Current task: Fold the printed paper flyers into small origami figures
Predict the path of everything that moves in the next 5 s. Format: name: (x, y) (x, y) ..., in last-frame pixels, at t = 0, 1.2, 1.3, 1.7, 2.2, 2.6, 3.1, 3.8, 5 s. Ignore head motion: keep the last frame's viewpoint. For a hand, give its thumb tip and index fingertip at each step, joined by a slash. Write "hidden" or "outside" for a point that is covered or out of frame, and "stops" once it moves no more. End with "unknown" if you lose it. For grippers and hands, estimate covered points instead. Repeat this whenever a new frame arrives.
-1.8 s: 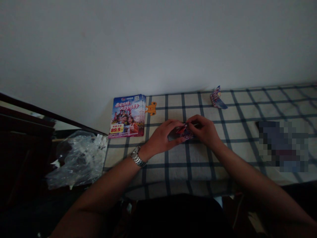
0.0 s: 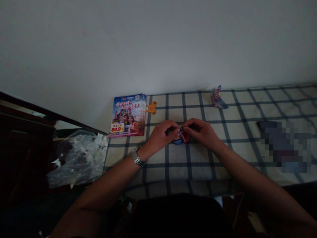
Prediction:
partly folded colorful paper flyer: (181, 136) (180, 138) (180, 137) (179, 137) (181, 133) (180, 132) (180, 132) (179, 130) (178, 129)
left hand: (180, 130)/(179, 131) (180, 131)/(179, 133) (181, 131)/(179, 132) (179, 130)/(178, 133) (179, 129)/(178, 129) (177, 126)/(176, 129) (177, 126)/(176, 129) (174, 123)/(172, 126) (176, 123)/(173, 125)

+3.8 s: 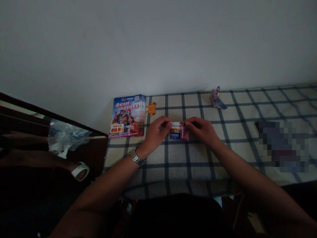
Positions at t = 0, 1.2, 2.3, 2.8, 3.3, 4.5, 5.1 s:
partly folded colorful paper flyer: (178, 131) (178, 129) (180, 126) stops
left hand: (173, 123)/(172, 126) (175, 123)/(172, 125) (176, 126)/(174, 126) (176, 125)/(174, 125) (175, 125)/(173, 117) (178, 137)/(185, 128) (178, 135)/(183, 128)

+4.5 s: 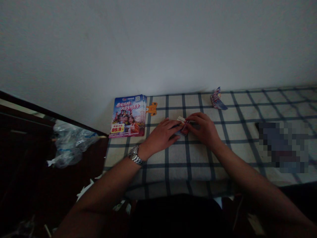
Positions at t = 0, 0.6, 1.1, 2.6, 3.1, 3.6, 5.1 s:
left hand: (179, 138)/(185, 128) (178, 135)/(184, 129) (178, 134)/(181, 131) (176, 131)/(174, 129) (175, 129)/(174, 127) stops
right hand: (187, 124)/(185, 121) (186, 128)/(182, 127) (188, 129)/(182, 129) (186, 131)/(183, 131) (184, 127)/(183, 128) (184, 126)/(181, 123) (182, 128)/(180, 122)

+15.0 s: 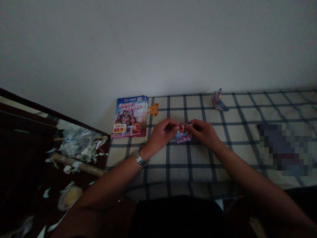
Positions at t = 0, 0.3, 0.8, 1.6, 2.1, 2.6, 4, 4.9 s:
partly folded colorful paper flyer: (184, 134) (184, 135) (184, 136) (184, 138) (183, 136) (184, 138) (186, 127) (184, 128)
left hand: (180, 128)/(179, 127) (180, 130)/(180, 128) (181, 129)/(180, 130) (183, 132)/(181, 133) (181, 129)/(179, 130) (183, 131)/(180, 132) (180, 127)/(174, 126) (181, 130)/(180, 129)

